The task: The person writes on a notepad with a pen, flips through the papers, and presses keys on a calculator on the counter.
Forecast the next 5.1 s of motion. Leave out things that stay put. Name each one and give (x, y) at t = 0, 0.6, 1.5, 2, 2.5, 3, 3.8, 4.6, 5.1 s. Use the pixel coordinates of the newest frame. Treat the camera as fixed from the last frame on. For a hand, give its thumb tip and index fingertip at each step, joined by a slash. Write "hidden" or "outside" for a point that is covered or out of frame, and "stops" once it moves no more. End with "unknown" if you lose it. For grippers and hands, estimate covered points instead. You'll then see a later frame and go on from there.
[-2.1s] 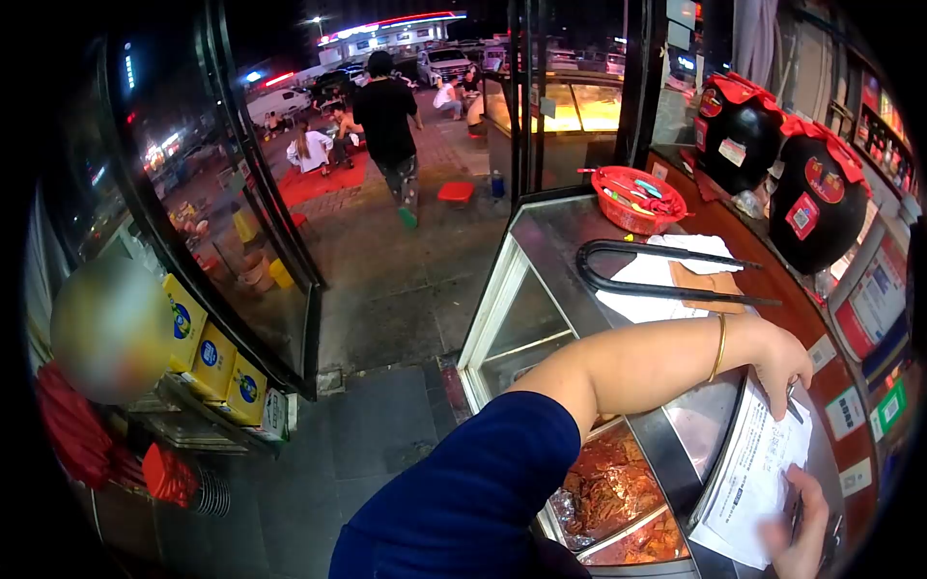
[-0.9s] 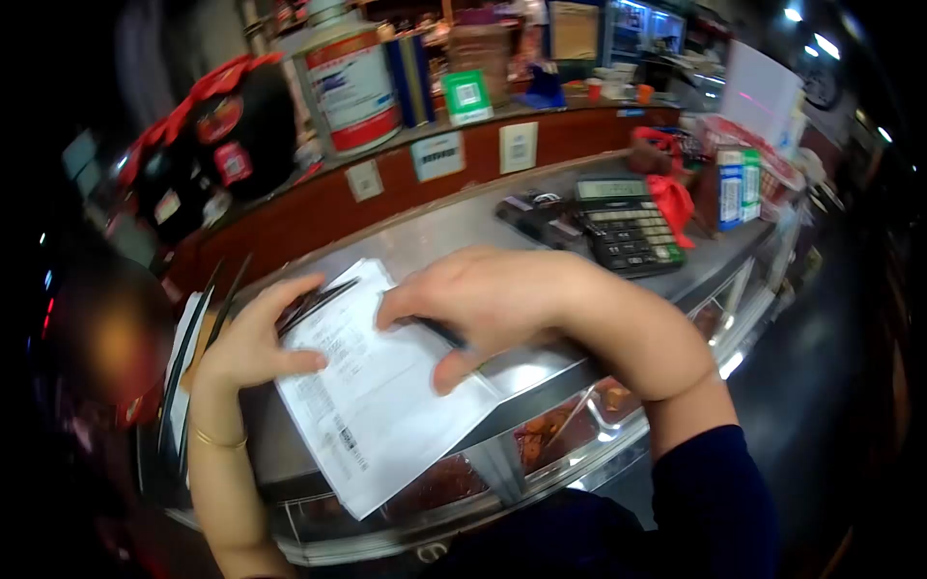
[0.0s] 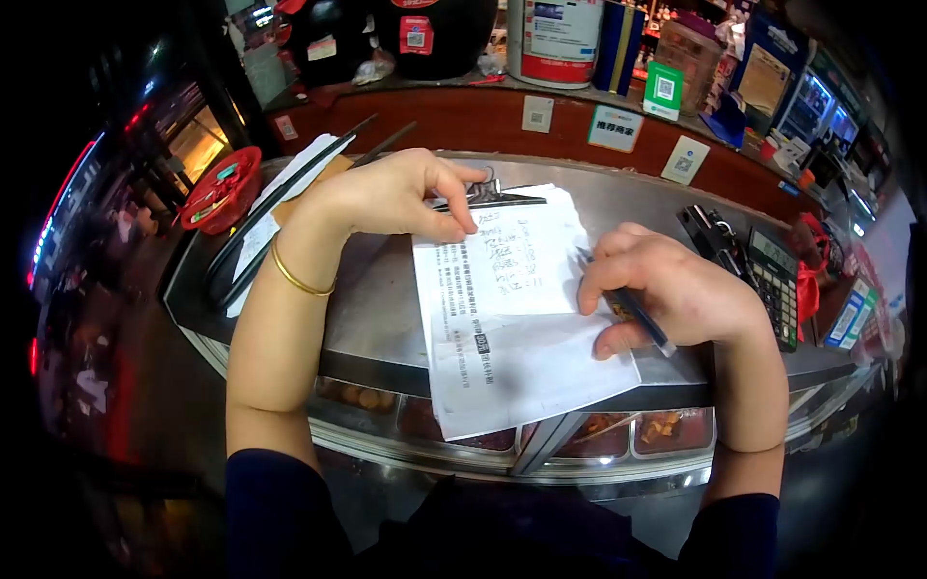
clipped white paper notepad: (519, 311) (511, 311) (512, 299) (511, 295) (507, 297) (499, 313) (514, 292) (509, 300) (500, 295)
black pen: (632, 307) (633, 310) hidden hidden hidden (666, 273) (656, 251) (615, 285) (616, 289)
left hand: (452, 238)/(463, 232) (467, 234)/(472, 221) (489, 236)/(475, 230) (493, 238)/(479, 222) (493, 240)/(483, 217) (477, 183)/(486, 229) (463, 140)/(470, 133) (456, 123)/(463, 122) (446, 113)/(450, 117)
right hand: (607, 360)/(596, 307) (602, 359)/(601, 309) (603, 273)/(590, 277) (607, 294)/(591, 284) (600, 319)/(577, 266) (632, 248)/(626, 220) (602, 247)/(602, 221) (586, 350)/(570, 263) (589, 345)/(568, 265)

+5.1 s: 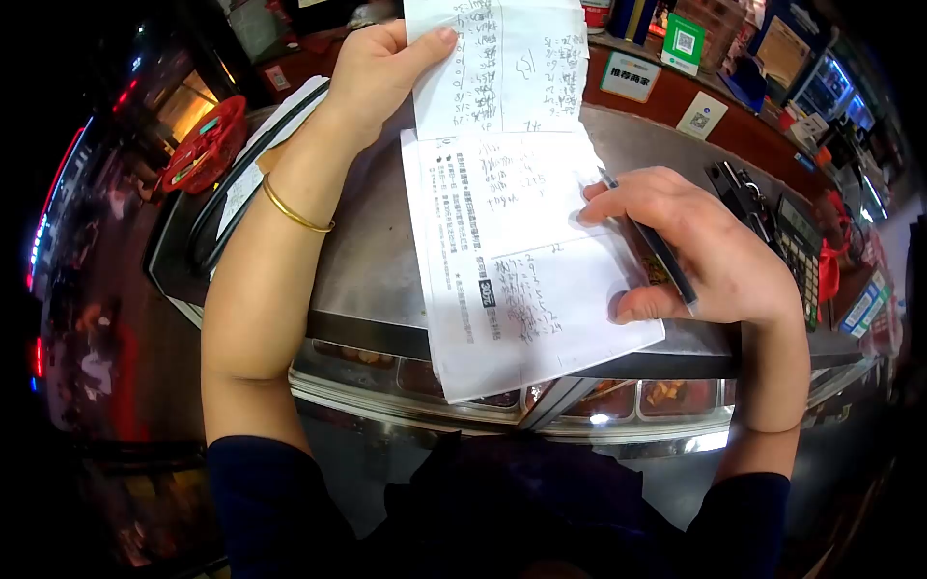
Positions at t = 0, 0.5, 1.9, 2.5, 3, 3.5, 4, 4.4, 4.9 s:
clipped white paper notepad: (519, 246) (512, 226) (523, 220) (533, 225) (534, 229) (537, 231) (533, 231) (534, 235) (545, 233)
black pen: (655, 246) (655, 243) hidden hidden (745, 204) (741, 220) (740, 243) (755, 238) (754, 226)
black desktop calculator: (798, 258) (798, 258) (795, 260) (684, 175) (672, 178) stops
left hand: (454, 37)/(458, 44) (448, 30)/(451, 41) (437, 127)/(463, 47) (447, 132)/(485, 86) (440, 112)/(442, 42) (460, 173)/(464, 67) (439, 177)/(451, 32) (476, 255)/(534, 86) (484, 272)/(541, 100)
right hand: (621, 309)/(601, 214) (617, 306)/(600, 207) (787, 207)/(791, 205) (667, 110)/(662, 95) (726, 189)/(725, 166) (697, 248)/(724, 168) (708, 225)/(710, 212) (728, 211)/(731, 212) (719, 216)/(731, 201)

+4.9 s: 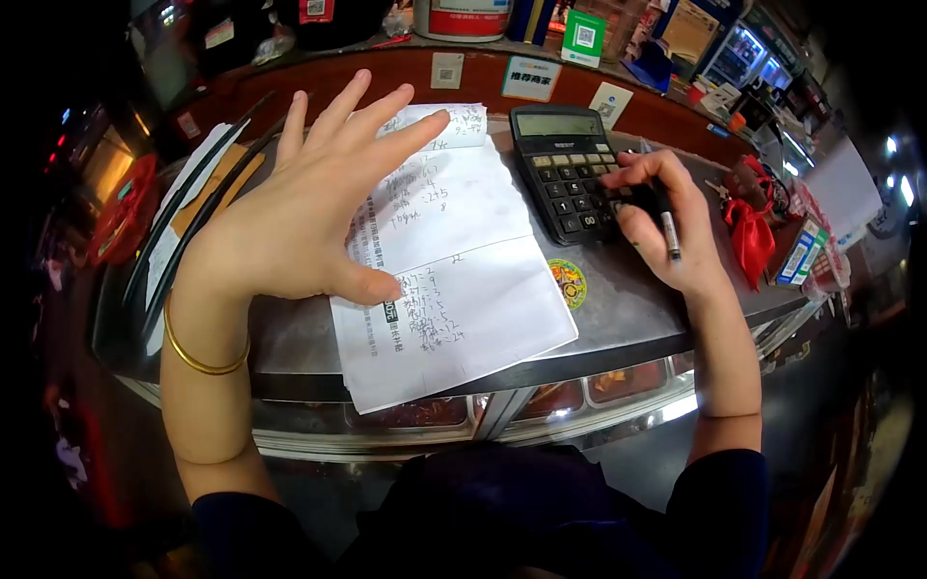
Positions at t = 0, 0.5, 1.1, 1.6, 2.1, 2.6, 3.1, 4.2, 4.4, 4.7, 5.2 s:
black pen: (663, 210) (668, 211) (676, 217) (673, 215) (657, 222) (677, 219) (673, 222) (670, 221) (649, 226) (670, 225) (672, 225)
left hand: (395, 305)/(427, 124) (398, 312)/(426, 129) (378, 297)/(444, 138) (382, 294)/(438, 145) (380, 294)/(444, 143) (378, 292)/(450, 149) (377, 304)/(454, 153) (381, 319)/(461, 169) (387, 325)/(462, 168) (382, 322)/(465, 172) (383, 331)/(474, 182)
right hand: (624, 207)/(635, 190) (630, 207)/(630, 184) (642, 191)/(645, 205) (640, 193)/(644, 204) (628, 224)/(628, 206) (644, 192)/(645, 205) (636, 206)/(639, 198) (634, 199)/(641, 204) (611, 232)/(612, 191) (631, 204)/(632, 192) (639, 201)/(643, 205)

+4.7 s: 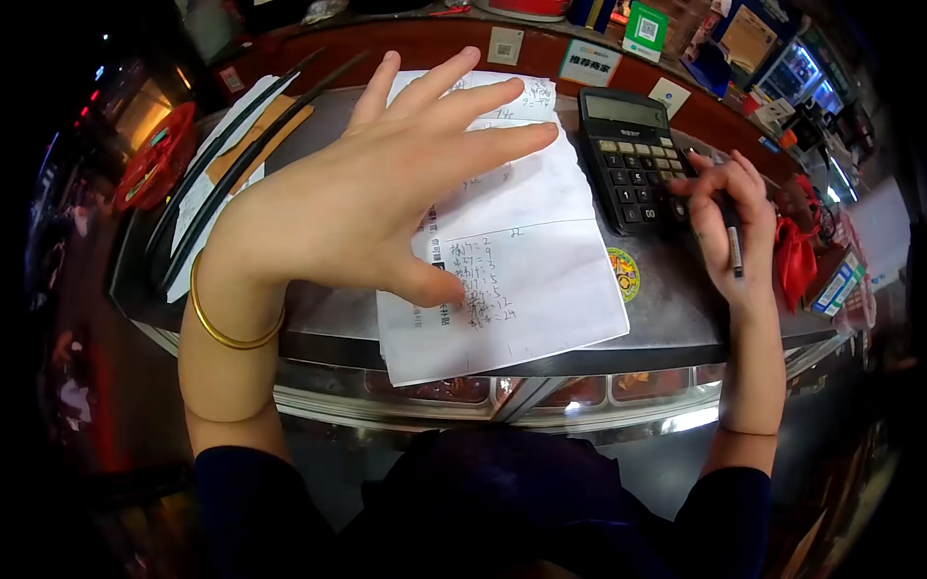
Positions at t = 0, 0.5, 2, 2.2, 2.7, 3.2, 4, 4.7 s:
clipped white paper notepad: (501, 237) (512, 236) (522, 237) (523, 237) (521, 236) (489, 226) (461, 241) (460, 240)
black pen: (730, 232) (730, 232) (726, 245) (700, 247) (722, 235) (749, 216) (547, 201) (537, 217)
left hand: (427, 291)/(537, 143) (427, 300)/(545, 155) (423, 312)/(542, 163) (426, 313)/(541, 163) (430, 321)/(538, 163) (422, 163)/(421, 42) (402, 225)/(452, 79) (405, 215)/(452, 83)
right hand: (694, 204)/(697, 192) (702, 202)/(704, 207) (695, 213)/(703, 207) (665, 238)/(673, 203) (688, 210)/(688, 202) (731, 186)/(725, 166) (442, 239)/(462, 238) (443, 251)/(462, 254)

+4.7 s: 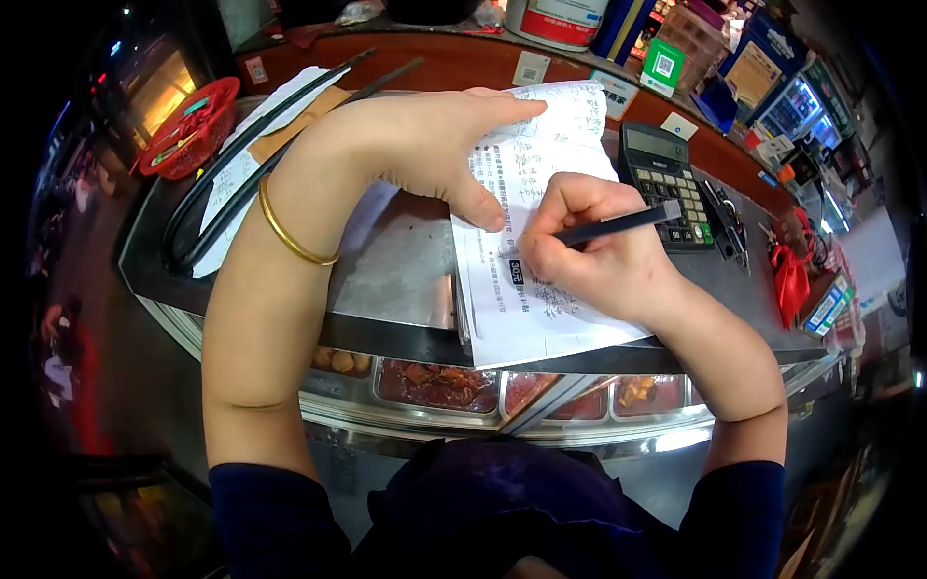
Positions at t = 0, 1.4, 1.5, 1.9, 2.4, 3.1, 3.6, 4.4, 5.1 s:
clipped white paper notepad: (524, 243) (546, 225) (545, 220) (545, 223) (546, 227) (538, 224) (538, 225) (538, 227) (532, 230)
black pen: (611, 226) (650, 232) (643, 236) (647, 243) (650, 248) (643, 257) (643, 261) (647, 258) (650, 272)
left hand: (478, 215)/(526, 103) (502, 161)/(500, 139) (502, 165)/(501, 149) (503, 149)/(501, 137) (501, 163)/(491, 150) (502, 162)/(491, 149) (502, 162)/(493, 150) (500, 163)/(486, 153) (498, 162)/(484, 153)
right hand: (527, 248)/(544, 252) (650, 272)/(594, 194) (644, 272)/(592, 203) (638, 278)/(608, 213) (643, 284)/(610, 215) (628, 305)/(602, 210) (630, 321)/(603, 214) (626, 299)/(621, 224) (627, 316)/(598, 222)

